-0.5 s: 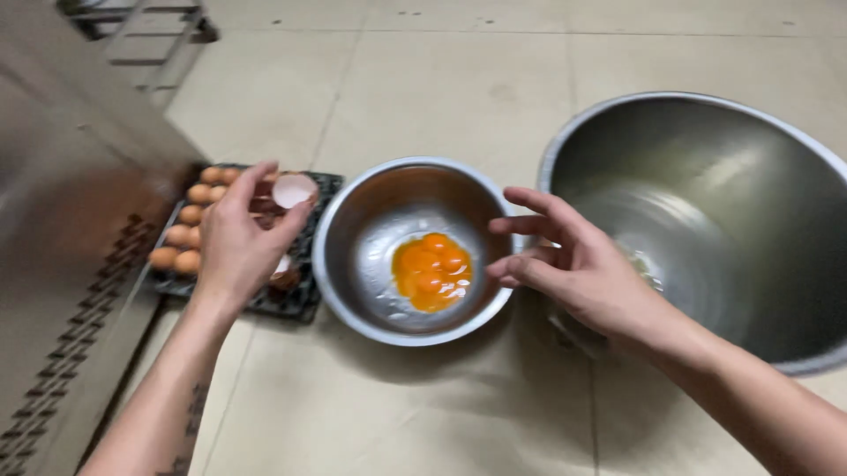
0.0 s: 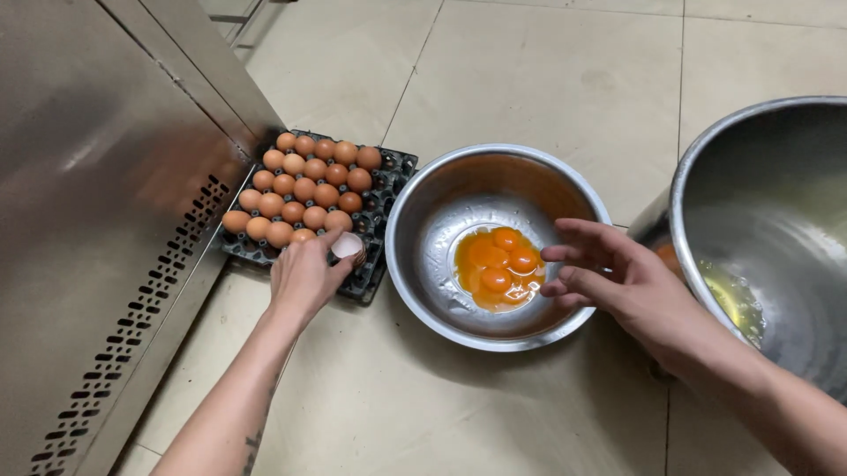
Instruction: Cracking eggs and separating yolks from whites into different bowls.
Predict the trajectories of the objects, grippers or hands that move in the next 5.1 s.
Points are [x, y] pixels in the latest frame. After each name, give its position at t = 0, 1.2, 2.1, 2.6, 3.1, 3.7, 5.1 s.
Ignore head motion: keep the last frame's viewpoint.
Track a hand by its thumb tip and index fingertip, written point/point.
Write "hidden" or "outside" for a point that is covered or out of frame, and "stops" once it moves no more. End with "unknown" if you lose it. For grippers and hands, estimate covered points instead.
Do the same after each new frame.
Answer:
empty cracked eggshell: [347, 247] [356, 263] stops
brown egg: [337, 222] [381, 187] [827, 347] [818, 354] [815, 351] [817, 352] outside
left hand: [354, 257]/[341, 228] [382, 190]/[381, 164] [815, 391]/outside [787, 399]/outside [789, 398]/outside [793, 395]/outside outside
right hand: [567, 272]/[557, 226] [587, 221]/[569, 195] [783, 413]/[733, 354] [773, 415]/[734, 363] [774, 412]/[734, 359] [770, 411]/[732, 361] outside

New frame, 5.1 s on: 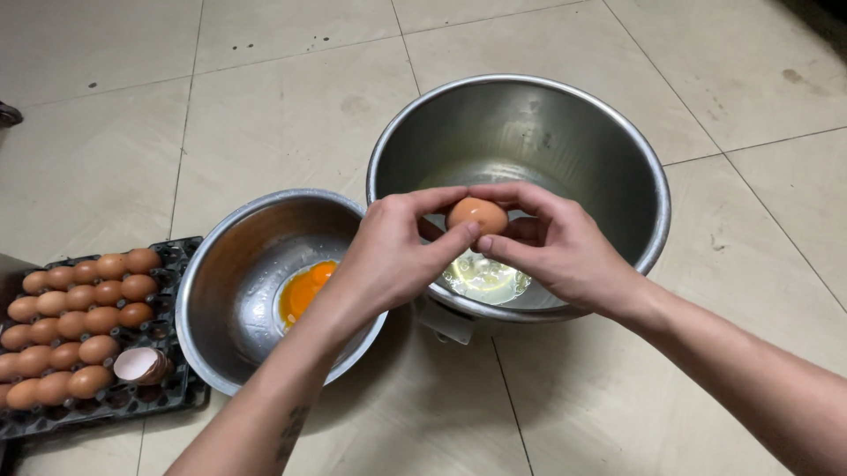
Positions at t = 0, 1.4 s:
left hand: [475, 221]/[471, 188] [462, 212]/[453, 189]
right hand: [485, 238]/[470, 193] [486, 219]/[485, 185]

